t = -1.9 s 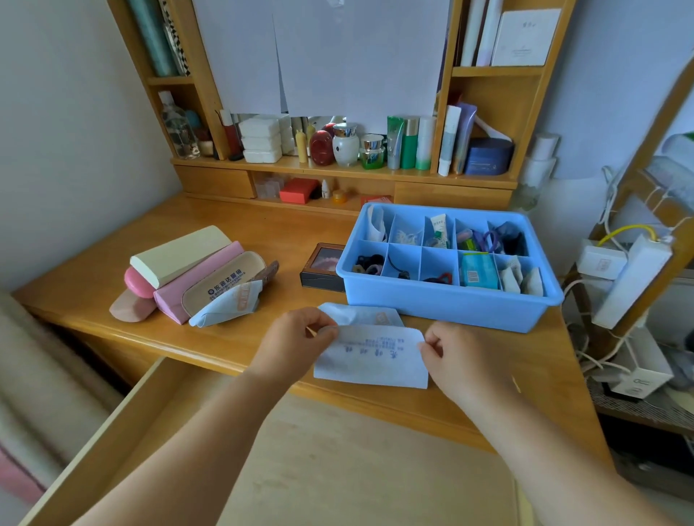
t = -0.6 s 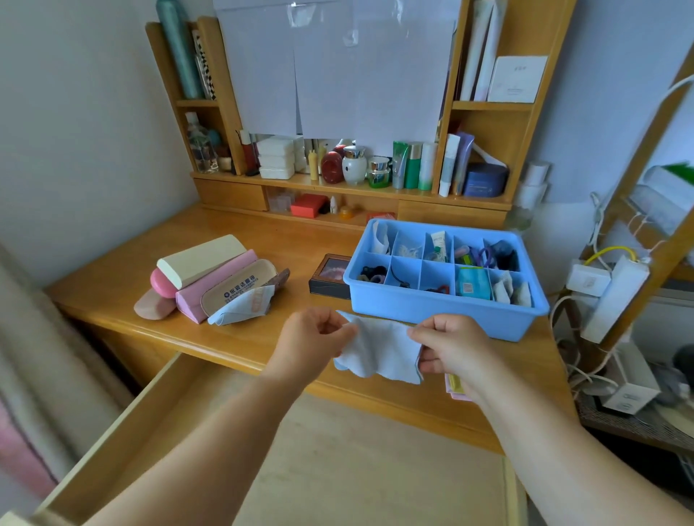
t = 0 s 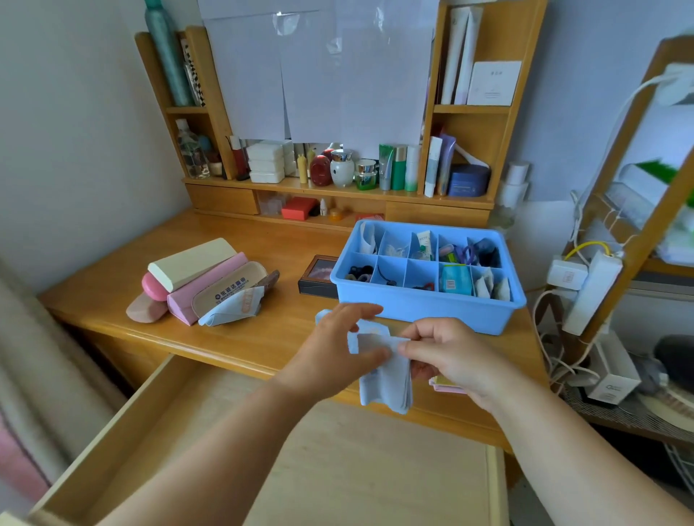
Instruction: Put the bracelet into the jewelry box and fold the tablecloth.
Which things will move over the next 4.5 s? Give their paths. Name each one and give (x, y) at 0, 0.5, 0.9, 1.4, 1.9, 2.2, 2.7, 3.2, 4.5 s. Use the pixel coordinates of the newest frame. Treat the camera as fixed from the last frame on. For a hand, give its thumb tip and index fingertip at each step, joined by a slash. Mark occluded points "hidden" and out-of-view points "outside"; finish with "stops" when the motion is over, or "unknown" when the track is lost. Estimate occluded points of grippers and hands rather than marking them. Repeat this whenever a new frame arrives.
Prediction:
pale blue cloth with blue lettering: (385, 371) (459, 327) (453, 353) (456, 359) stops
blue cloth with orange logo: (323, 317) (323, 317) (323, 317) (342, 323) (339, 345) (340, 351) (343, 350) (348, 356) (374, 394)
left hand: (385, 347)/(387, 319) (438, 348)/(444, 344) (419, 360)/(435, 360) (345, 346)/(346, 349) (319, 343)/(322, 347) (325, 330)/(327, 335) (318, 361)/(325, 360) (349, 341)/(348, 334) (368, 386)/(369, 385)
right hand: (394, 347)/(392, 350) (478, 344)/(475, 340) (464, 364)/(464, 368) (354, 364)/(356, 338) (379, 335)/(383, 343) (380, 333)/(382, 336) (383, 363)/(378, 367) (362, 338)/(359, 333) (370, 372)/(370, 377)

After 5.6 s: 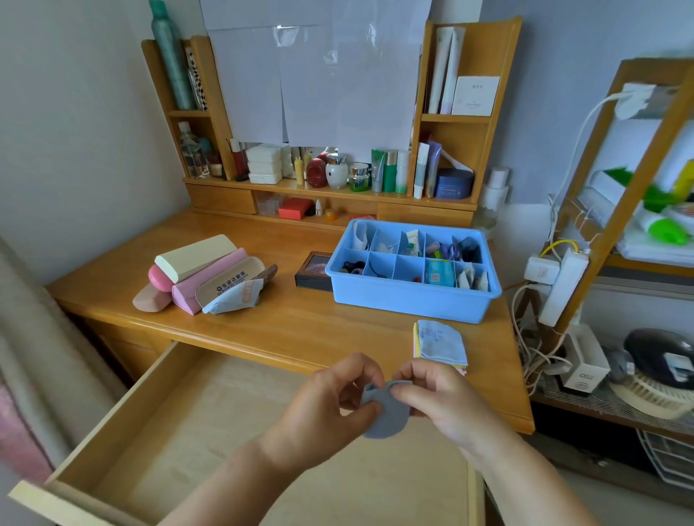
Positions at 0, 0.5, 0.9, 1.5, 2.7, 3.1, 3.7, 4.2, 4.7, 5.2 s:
blue cloth with orange logo: (385, 410) (414, 425) (391, 410) (376, 344) (380, 339) stops
blue cloth with orange logo: (235, 297) (235, 297) (235, 297) (235, 297) (347, 347) (379, 419) (373, 455) (379, 445) (377, 441) (372, 431)
left hand: (376, 404)/(383, 391) (390, 431)/(373, 433) (373, 392)/(372, 398) (353, 343)/(360, 342) (341, 339)/(342, 357) (340, 379)/(354, 406) (332, 432)/(341, 440) (308, 432)/(333, 445) (292, 435)/(324, 461) (336, 407)/(321, 386)
right hand: (390, 390)/(389, 392) (410, 397)/(409, 400) (394, 389)/(393, 391) (396, 350)/(382, 352) (352, 340)/(351, 342) (402, 406)/(388, 400) (402, 444)/(394, 424) (424, 424)/(421, 435) (442, 423)/(429, 451) (394, 418)/(405, 378)

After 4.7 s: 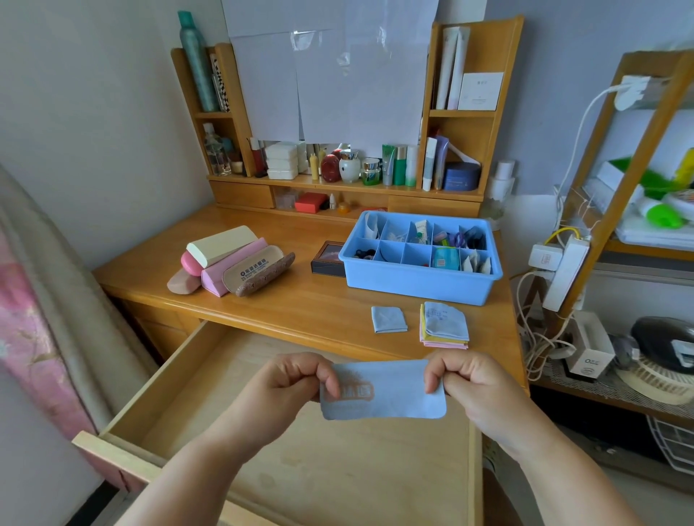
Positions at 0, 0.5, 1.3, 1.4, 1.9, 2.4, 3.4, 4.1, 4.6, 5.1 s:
blue cloth with orange logo: (388, 319) (388, 319) (388, 319) (388, 319) (388, 319) (388, 319) (381, 317) (383, 314) (363, 347) (356, 358)
blue cloth with orange logo: (383, 390) (379, 385) (378, 380) (391, 409) (382, 423) (393, 388) (351, 321) (348, 339) (351, 348) (347, 356)
left hand: (311, 385)/(338, 400) (348, 365)/(335, 346) (388, 406)/(390, 389) (374, 410)/(384, 387) (379, 405)/(365, 414) (377, 385)/(393, 376) (339, 315)/(331, 313) (334, 341)/(335, 325) (354, 359)/(335, 339) (350, 368)/(343, 350)
right hand: (440, 379)/(426, 395) (398, 376)/(408, 341) (375, 392)/(369, 386) (384, 396)/(376, 390) (390, 394)/(388, 408) (398, 363)/(394, 357) (379, 345)/(386, 332) (395, 321)/(390, 324) (369, 365)/(371, 334) (354, 373)/(351, 353)

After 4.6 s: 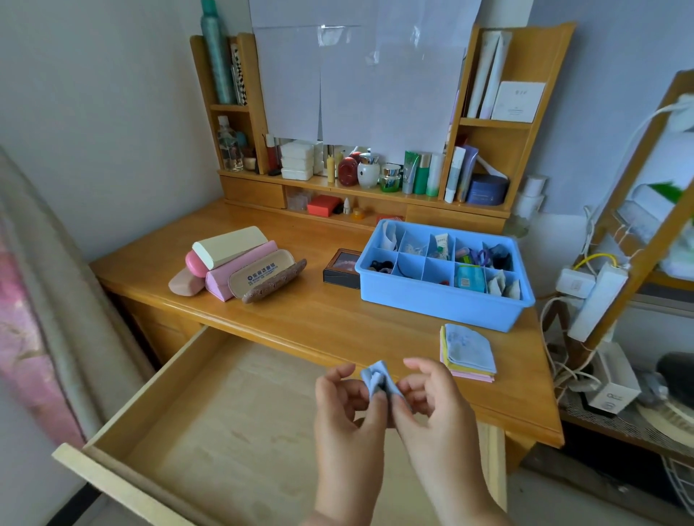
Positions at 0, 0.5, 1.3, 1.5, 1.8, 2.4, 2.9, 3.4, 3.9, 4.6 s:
blue cloth with orange logo: (386, 379) (377, 391) (393, 426) (394, 422) (395, 432) (387, 440) (382, 408) (378, 336) stops
blue cloth with orange logo: (373, 380) (367, 388) (381, 419) (382, 418) (384, 427) (377, 440) (375, 407) (376, 336) stops
yellow cloth: (462, 368) (462, 368) (462, 368) (462, 368) (462, 368) (462, 368) (462, 368) (462, 368) (455, 370) (470, 330)
folded pink cloths: (467, 375) (467, 375) (467, 375) (467, 375) (467, 375) (467, 375) (467, 375) (467, 375) (463, 376) (450, 348)
left hand: (374, 391)/(355, 368) (369, 400)/(362, 380) (389, 405)/(376, 359) (381, 410)/(376, 394) (376, 408)/(380, 408) (377, 404)/(373, 409) (356, 388)/(372, 389) (358, 328)/(369, 318) (447, 341)/(430, 357) (434, 330)/(430, 333)
right hand: (391, 399)/(398, 367) (374, 408)/(374, 388) (388, 391)/(389, 402) (391, 386)/(391, 402) (394, 400)/(385, 365) (392, 406)/(385, 409) (394, 384)/(394, 386) (489, 358)/(482, 347) (465, 354)/(476, 340) (440, 348)/(435, 338)

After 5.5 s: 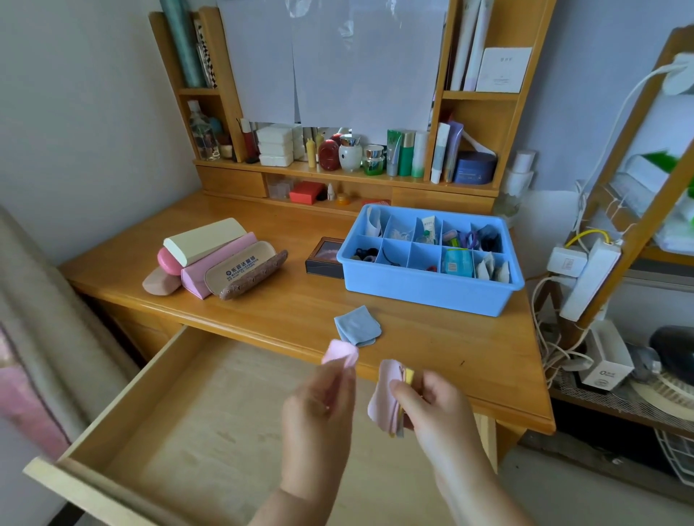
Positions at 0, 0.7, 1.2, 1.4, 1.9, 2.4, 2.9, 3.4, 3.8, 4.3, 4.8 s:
pale blue cloth with blue lettering: (401, 418) (401, 429) (401, 437) (387, 438) (384, 432) (411, 402) (464, 384) (478, 369) (406, 350) (403, 362) (393, 391)
yellow cloth: (408, 379) (389, 384) (390, 408) (391, 388) (378, 386) (380, 390) (436, 367) (445, 352) (449, 346) (453, 339) (453, 339)
folded pink cloths: (383, 396) (364, 399) (350, 373) (377, 383) (360, 400) (357, 362) (441, 332) (390, 330) (390, 316) (392, 337) (382, 353)
left hand: (353, 364)/(360, 387) (382, 392)/(387, 400) (350, 375)/(370, 380) (382, 391)/(401, 388) (377, 398)/(386, 389) (355, 373)/(381, 389) (430, 340)/(438, 360) (370, 318)/(386, 325) (391, 314)/(381, 357) (392, 341)/(400, 363) (380, 357)/(401, 364)
right hand: (390, 384)/(399, 406) (385, 388)/(382, 414) (392, 401)/(391, 407) (379, 398)/(380, 409) (378, 393)/(377, 404) (410, 390)/(407, 399) (466, 366)/(459, 373) (479, 349)/(466, 343) (414, 338)/(420, 348) (401, 349)/(405, 357) (398, 368)/(393, 351)

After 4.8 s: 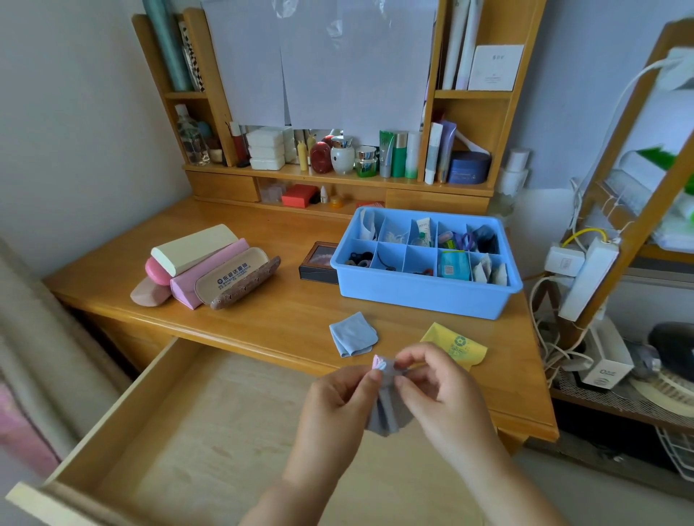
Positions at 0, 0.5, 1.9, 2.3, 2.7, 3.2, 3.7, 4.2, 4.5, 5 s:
pale blue cloth with blue lettering: (390, 406) (372, 389) (374, 388) (368, 394) (368, 409) (373, 403) (392, 400) (385, 417) (360, 416) (386, 449)
folded pink cloths: (377, 367) (387, 360) (390, 350) (382, 353) (389, 365) (383, 371) (377, 376) (371, 381) hidden hidden
left hand: (376, 369)/(398, 376) (356, 359)/(376, 357) (341, 393)/(352, 394) (346, 363)/(339, 344) (357, 377)/(365, 367) (346, 441)/(375, 384) (387, 438)/(390, 397) (378, 422)/(378, 418) (319, 378)/(342, 378) (353, 437)/(391, 396)
right hand: (395, 379)/(389, 362) (373, 379)/(371, 354) (399, 358)/(379, 353) (392, 360)/(360, 355) (390, 367)/(357, 365) (391, 374)/(365, 375) (428, 368)/(366, 371) (413, 389)/(363, 389) (395, 405)/(369, 395) (410, 409)/(362, 414)

